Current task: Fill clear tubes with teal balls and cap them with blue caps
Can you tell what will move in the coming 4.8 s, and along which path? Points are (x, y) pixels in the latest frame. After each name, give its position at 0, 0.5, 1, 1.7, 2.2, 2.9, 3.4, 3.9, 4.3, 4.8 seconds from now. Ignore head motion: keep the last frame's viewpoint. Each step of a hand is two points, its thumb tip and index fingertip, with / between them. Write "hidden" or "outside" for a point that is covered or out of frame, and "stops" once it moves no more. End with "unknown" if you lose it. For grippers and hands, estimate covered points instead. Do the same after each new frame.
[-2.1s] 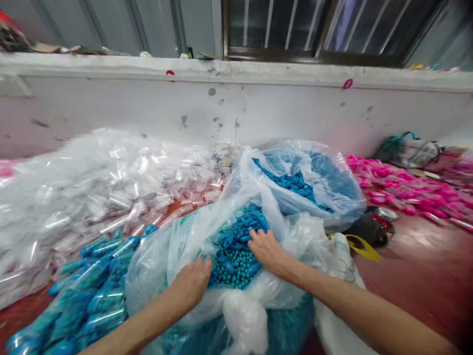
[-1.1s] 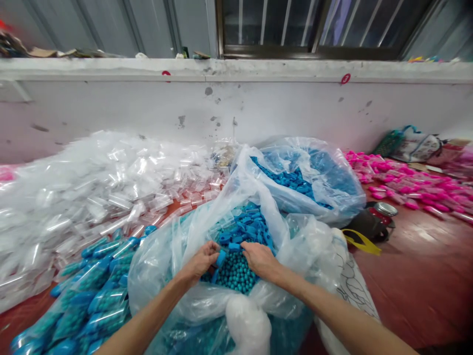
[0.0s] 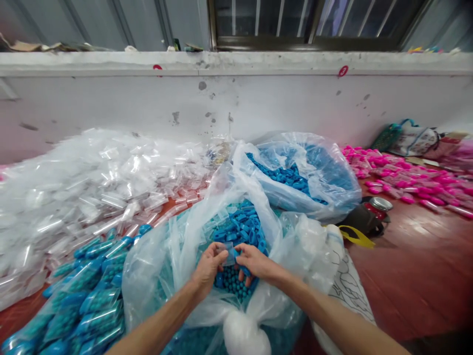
clear plastic tube: (228, 257) (228, 265) (228, 272) (226, 266) (229, 259) (231, 269) (228, 262) (227, 263) (227, 265) (224, 266)
blue cap: hidden hidden hidden hidden hidden hidden (239, 248) (233, 253) (230, 255) (227, 256)
left hand: (229, 251)/(223, 248) (218, 293)/(225, 288) (243, 267)/(237, 272) (230, 273)/(229, 264) (234, 251)/(232, 249) (244, 260)/(242, 263) (236, 258)/(236, 261) (233, 255)/(230, 244) (235, 256)/(232, 247) (231, 261)/(231, 249)
right hand: (238, 261)/(232, 253) (241, 268)/(234, 264) (248, 256)/(242, 252) (249, 251)/(242, 240) (237, 262)/(235, 254) (251, 255)/(245, 257) (245, 249)/(242, 253) (240, 254)/(237, 256) (237, 256)/(233, 263) (238, 254)/(236, 236)

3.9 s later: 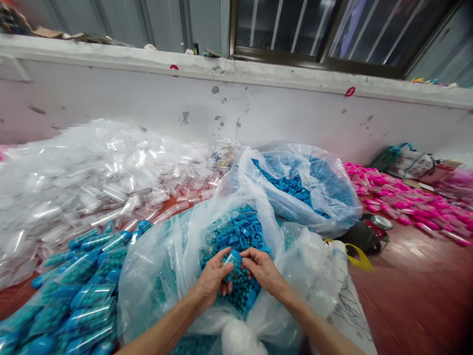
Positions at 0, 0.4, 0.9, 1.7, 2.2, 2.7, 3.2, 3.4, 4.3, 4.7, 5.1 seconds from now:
clear plastic tube: (228, 268) (228, 270) (226, 271) (224, 281) hidden hidden hidden hidden hidden hidden hidden
blue cap: (235, 258) (232, 260) (229, 261) (224, 271) hidden hidden hidden hidden hidden hidden hidden
clear plastic tube: hidden hidden hidden hidden hidden hidden (212, 267) (214, 266) (225, 261) stops
left hand: (236, 261)/(231, 249) (237, 261)/(234, 252) (234, 266)/(233, 254) (232, 272)/(234, 265) (157, 268)/(170, 258) (192, 268)/(206, 253) (215, 289)/(221, 282) (239, 270)/(242, 267) (235, 260)/(229, 254) (231, 259)/(226, 253) (231, 258)/(230, 250)
right hand: (242, 260)/(238, 262) (240, 262)/(235, 269) (241, 260)/(239, 241) (217, 308)/(223, 253) (223, 266)/(221, 270) (219, 252)/(217, 248) (244, 255)/(239, 253) (245, 249)/(242, 244) (241, 243)/(231, 240) (240, 247)/(236, 246) (238, 250)/(231, 252)

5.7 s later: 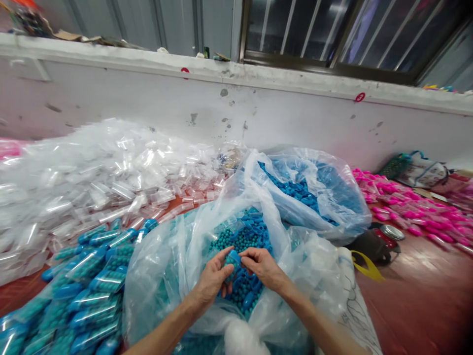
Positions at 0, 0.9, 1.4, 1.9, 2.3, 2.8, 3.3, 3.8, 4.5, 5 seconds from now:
clear plastic tube: (229, 269) (227, 270) (228, 281) hidden hidden hidden hidden hidden hidden hidden
blue cap: (234, 258) (228, 257) (227, 269) hidden hidden hidden hidden hidden hidden hidden
clear plastic tube: hidden hidden hidden hidden (215, 250) (228, 261) (225, 260) (223, 259) (220, 254) (225, 259)
left hand: (237, 264)/(233, 249) (236, 264)/(232, 246) (235, 269)/(238, 261) (130, 262)/(132, 242) (214, 257)/(209, 239) (232, 268)/(230, 265) (238, 259)/(235, 255) (235, 253)/(232, 252) (229, 249)/(226, 249) (233, 253)/(231, 248)
right hand: (241, 258)/(238, 264) (225, 297)/(229, 245) (220, 300)/(224, 252) (233, 265)/(225, 259) (221, 255)/(216, 255) (233, 267)/(234, 274) (245, 259)/(238, 253) (249, 240)/(246, 246) (240, 241)/(239, 245) (239, 248)/(238, 261)

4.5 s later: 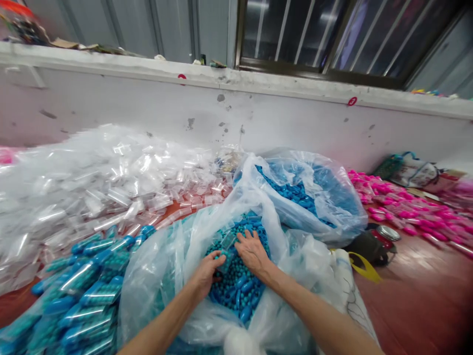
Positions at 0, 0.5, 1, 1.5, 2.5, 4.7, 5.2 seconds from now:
clear plastic tube: (220, 260) (224, 265) (225, 266) (225, 271) (228, 279) hidden hidden
blue cap: hidden (231, 254) (230, 256) (228, 261) (225, 264) hidden hidden
clear plastic tube: (228, 240) (228, 240) (228, 240) (228, 240) hidden hidden (221, 253)
right hand: (239, 246)/(238, 250) (238, 253)/(238, 267) (237, 253)/(238, 267) (234, 263)/(237, 278) (221, 292)/(221, 254) (251, 256)/(244, 253) (234, 294)/(230, 295)

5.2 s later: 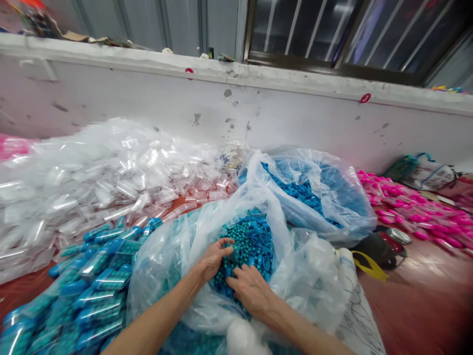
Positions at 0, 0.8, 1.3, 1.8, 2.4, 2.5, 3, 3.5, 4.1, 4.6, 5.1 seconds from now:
clear plastic tube: (226, 247) (244, 248) (232, 255) (219, 257) (217, 260) (218, 261) (220, 266) (224, 269) (225, 277) (229, 279) (224, 276)
blue cap: hidden hidden hidden hidden hidden hidden (226, 257) (229, 259) (229, 268) (228, 267) (227, 265)
left hand: (236, 248)/(233, 242) (253, 250)/(249, 246) (241, 251)/(238, 248) (226, 252)/(225, 252) (222, 254)/(222, 252) (223, 255)/(223, 254) (227, 262)/(229, 254) (228, 262)/(230, 251) (233, 270)/(233, 262) (238, 266)/(237, 264) (231, 267)/(230, 258)
right hand: (237, 287)/(233, 288) (265, 274)/(261, 278) (257, 251)/(249, 245) (258, 246)/(251, 244) (235, 253)/(234, 255) (237, 251)/(233, 248) (232, 255)/(224, 252) (235, 260)/(229, 255) (239, 262)/(237, 255) (226, 300)/(228, 253) (225, 307)/(232, 248)

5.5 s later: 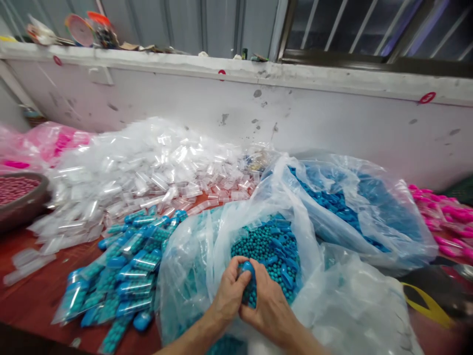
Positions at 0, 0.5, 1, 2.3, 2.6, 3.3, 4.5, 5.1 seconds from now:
clear plastic tube: (248, 286) (180, 267) hidden hidden hidden hidden hidden hidden
blue cap: (247, 270) (189, 259) hidden hidden hidden hidden hidden hidden
clear plastic tube: hidden hidden hidden (259, 260) (267, 256) (263, 261) (258, 277) (259, 276)
left hand: (253, 271)/(251, 265) (191, 264)/(191, 250) (243, 254)/(239, 241) (266, 255)/(266, 254) (282, 249)/(278, 247) (265, 257)/(264, 255) (267, 265)/(264, 258) (267, 264)/(266, 258)
right hand: (245, 299)/(246, 262) (242, 303)/(237, 268) (243, 235)/(237, 230) (284, 298)/(273, 293) unknown

